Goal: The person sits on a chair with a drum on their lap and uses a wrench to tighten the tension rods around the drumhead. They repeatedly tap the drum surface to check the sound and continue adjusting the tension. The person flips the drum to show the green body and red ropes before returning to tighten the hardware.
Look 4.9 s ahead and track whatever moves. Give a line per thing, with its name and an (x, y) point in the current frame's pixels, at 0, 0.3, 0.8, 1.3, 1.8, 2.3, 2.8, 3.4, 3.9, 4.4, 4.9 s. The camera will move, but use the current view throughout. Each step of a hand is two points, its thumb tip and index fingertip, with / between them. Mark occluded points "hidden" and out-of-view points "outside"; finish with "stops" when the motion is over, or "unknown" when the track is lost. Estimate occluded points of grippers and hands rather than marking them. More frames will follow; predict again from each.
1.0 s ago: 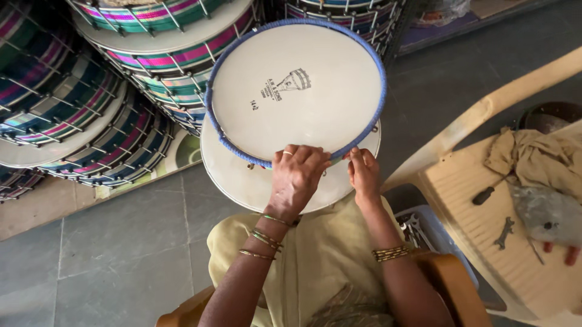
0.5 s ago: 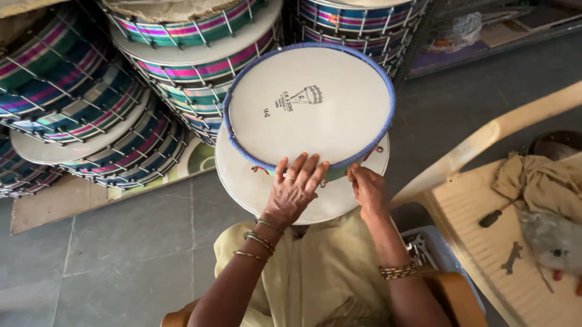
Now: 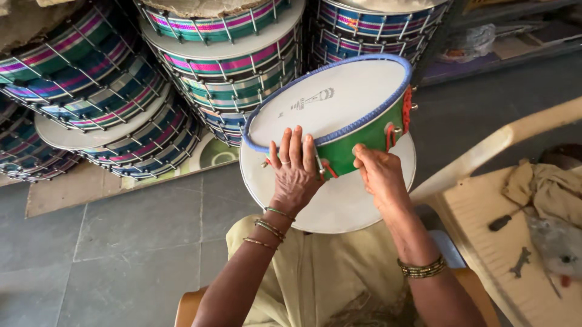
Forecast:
green drum with blue rim and red ropes: (329, 118) (335, 113) (355, 89) (348, 109) (345, 109) (341, 110) (343, 111) (338, 112) stops
small silver nut: hidden hidden hidden hidden (416, 38) (376, 46) (365, 47) (360, 49) (384, 44) (366, 54) (371, 51)
left hand: (325, 163)/(309, 135) (333, 131)/(316, 92) (357, 121)/outside (354, 132)/(307, 28) (365, 119)/(304, 25) (377, 95)/(308, 31) (384, 85)/(309, 33) (374, 104)/(303, 26) (330, 79)/(309, 27) (315, 80)/(305, 33) (319, 76)/(311, 32)
right hand: (359, 147)/(359, 164) (367, 114)/(371, 131) (392, 8)/(402, 33) (375, 32)/(395, 58) (422, 38)/(407, 35) (383, 50)/(381, 34) (371, 50)/(373, 40) (368, 53)/(368, 47) (385, 48)/(401, 34) (370, 62)/(374, 56) (374, 57)/(379, 49)

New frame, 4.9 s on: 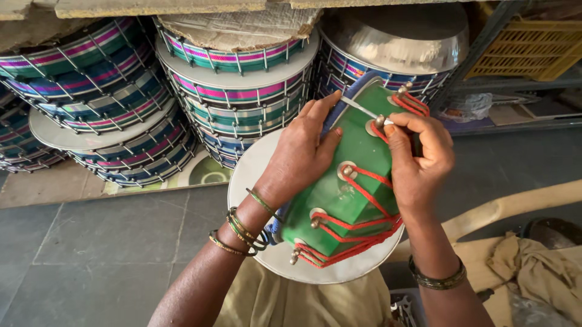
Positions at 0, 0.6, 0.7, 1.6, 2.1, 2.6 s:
green drum with blue rim and red ropes: (346, 171) (344, 170) (349, 170) (359, 171) (364, 168) (369, 167)
small silver nut: (388, 121) (386, 119) (386, 119) (395, 116) (401, 114) (407, 117)
left hand: (336, 134)/(336, 94) (336, 135)/(331, 94) (337, 136)/(330, 95) (349, 139)/(339, 94) (356, 135)/(344, 91) (359, 135)/(350, 92)
right hand: (389, 126)/(396, 121) (388, 124)/(393, 116) (390, 121)/(393, 110) (400, 114)/(397, 116) (408, 111)/(405, 111) (407, 124)/(403, 109)

